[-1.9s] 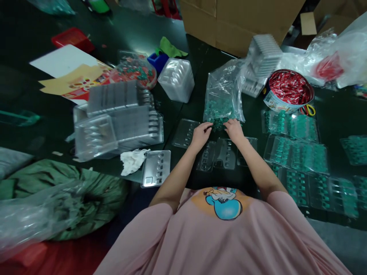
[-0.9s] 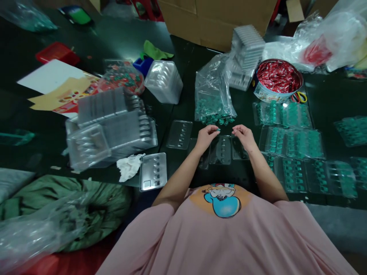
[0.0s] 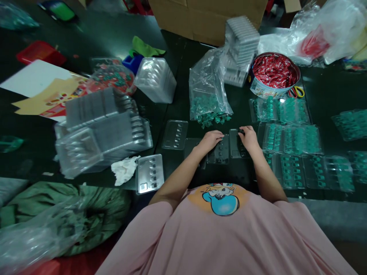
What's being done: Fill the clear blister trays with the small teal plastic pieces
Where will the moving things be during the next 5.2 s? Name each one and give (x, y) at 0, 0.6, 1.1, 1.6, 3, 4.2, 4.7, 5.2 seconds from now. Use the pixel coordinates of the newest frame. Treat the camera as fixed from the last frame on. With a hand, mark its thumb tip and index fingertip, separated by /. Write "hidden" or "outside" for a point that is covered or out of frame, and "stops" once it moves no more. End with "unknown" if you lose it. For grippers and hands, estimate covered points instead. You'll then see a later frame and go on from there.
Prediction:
small teal plastic piece: hidden (222, 120) (218, 124) (213, 134) hidden hidden hidden hidden
small teal plastic piece: hidden hidden hidden hidden (220, 121) (215, 143) hidden hidden
small teal plastic piece: hidden hidden hidden hidden hidden hidden (224, 122) (210, 134)
left hand: (223, 139)/(226, 139) (215, 138)/(218, 136) (217, 129)/(218, 123) (210, 135)/(213, 130) (217, 139)/(217, 131) (217, 148)/(218, 146) (216, 143)/(216, 135) (208, 136)/(210, 130)
right hand: (240, 133)/(239, 128) (223, 124)/(221, 120) (220, 127)/(220, 125) (218, 133)/(218, 130) (221, 124)/(219, 121) (229, 132)/(227, 132) (223, 125)/(221, 121) (213, 137)/(208, 133)

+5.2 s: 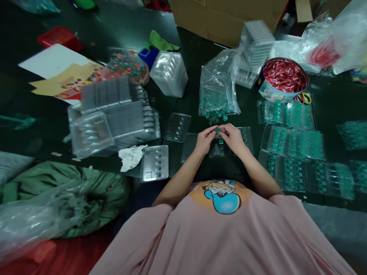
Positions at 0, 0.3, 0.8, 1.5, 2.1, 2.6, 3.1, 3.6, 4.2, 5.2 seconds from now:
small teal plastic piece: (218, 130) (217, 131) (217, 130) (213, 130) (193, 136) (174, 141) (197, 138) (221, 147) (221, 145) hidden
small teal plastic piece: hidden hidden hidden hidden hidden hidden hidden hidden (225, 119) (222, 129)
left hand: (216, 131)/(217, 126) (217, 131)/(218, 128) (214, 129)/(214, 130) (211, 131)/(208, 127) (191, 138)/(188, 135) (172, 143)/(173, 138) (196, 140)/(196, 135) (225, 149)/(226, 147) (227, 150)/(226, 150) (220, 132)/(222, 126)
right hand: (221, 133)/(216, 129) (219, 134)/(214, 129) (220, 135)/(218, 130) (215, 136)/(216, 134) (205, 131)/(203, 128) (138, 93)/(134, 94) (206, 107)/(204, 103) (241, 136)/(240, 133) (225, 122)/(223, 117) (223, 132)/(223, 132)

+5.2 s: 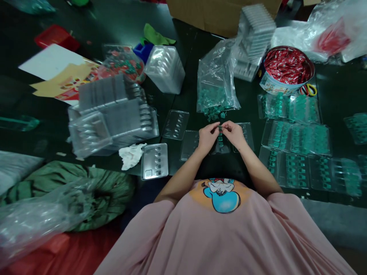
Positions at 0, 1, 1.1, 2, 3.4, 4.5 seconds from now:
small teal plastic piece: (220, 126) (220, 128) (220, 128) (195, 124) (220, 136) (221, 147)
left hand: (218, 128)/(220, 123) (220, 132)/(219, 125) (218, 131)/(217, 124) (196, 125)/(194, 121) (219, 138)/(219, 134) (223, 152)/(224, 150)
right hand: (222, 129)/(221, 129) (222, 129)/(222, 131) (224, 127)/(224, 129) (206, 124)/(212, 123) (220, 138)/(220, 139) (250, 133)/(250, 126)

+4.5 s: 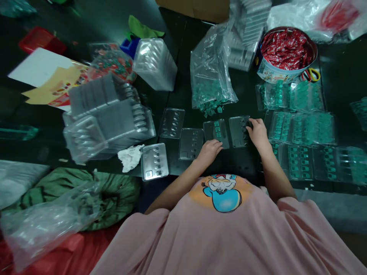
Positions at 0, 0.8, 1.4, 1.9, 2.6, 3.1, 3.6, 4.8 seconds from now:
clear blister tray: (191, 144) (184, 166) (181, 151) stops
clear blister tray: (241, 131) (231, 134) stops
small teal plastic piece: hidden (218, 111) (216, 122) (218, 133) (224, 126) (227, 115) (229, 120) hidden
left hand: (222, 148)/(223, 146) (197, 148)/(198, 145) (207, 128)/(209, 124) (219, 135)/(216, 133) (227, 131)/(226, 123) (228, 117)/(230, 111) (229, 123)/(231, 119) (215, 116)/(215, 111)
right hand: (249, 127)/(248, 119) (218, 115)/(217, 111) (217, 124)/(220, 122) (219, 139)/(222, 134) (225, 126)/(231, 125) (239, 114)/(244, 114) (242, 118)/(245, 118) (216, 114)/(215, 112)

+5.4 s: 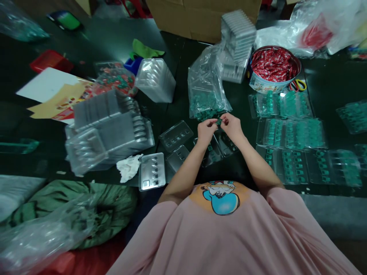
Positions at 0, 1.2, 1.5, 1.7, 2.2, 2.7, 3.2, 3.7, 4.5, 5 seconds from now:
small teal plastic piece: (218, 122) (228, 132) (229, 133) (229, 133) hidden hidden hidden hidden hidden hidden
small teal plastic piece: hidden hidden hidden hidden (205, 122) (226, 130) (232, 135) (233, 133) (230, 137) hidden
left hand: (216, 125)/(217, 120) (227, 134)/(231, 133) (228, 135)/(231, 134) (229, 135)/(232, 134) (209, 135)/(212, 134) (227, 135)/(229, 129) (233, 137)/(232, 132) (232, 137)/(232, 133) (231, 138)/(231, 136) (234, 137)/(232, 135)
right hand: (224, 124)/(219, 121) (237, 126)/(235, 126) (238, 126)/(236, 124) (236, 126)/(234, 126) (208, 125)/(205, 122) (224, 131)/(227, 127) (231, 134)/(236, 132) (232, 133)/(236, 131) (237, 134)/(238, 134) (234, 134)/(235, 133)

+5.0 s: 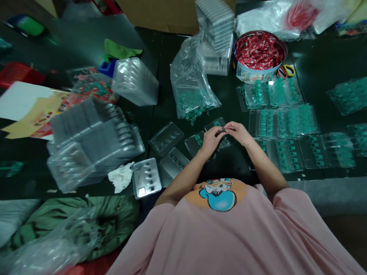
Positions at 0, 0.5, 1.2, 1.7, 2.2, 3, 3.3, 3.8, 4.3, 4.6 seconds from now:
small teal plastic piece: hidden hidden hidden hidden hidden hidden hidden hidden (201, 123) (217, 130)
left hand: (225, 133)/(223, 132) (224, 134)/(223, 130) (222, 132)/(223, 127) (223, 131)/(223, 124) (223, 132)/(223, 124) (224, 131)/(225, 127) (223, 134)/(224, 131) (215, 130)/(216, 126) (200, 126)/(200, 123) (218, 133)/(214, 131)
right hand: (225, 131)/(225, 129) (224, 130)/(227, 128) (227, 130)/(225, 129) (222, 129)/(224, 129) (223, 128)/(225, 128) (227, 130)/(227, 128) (227, 130)/(226, 129) (224, 132)/(221, 131) (222, 129)/(219, 126) (218, 131)/(215, 129)

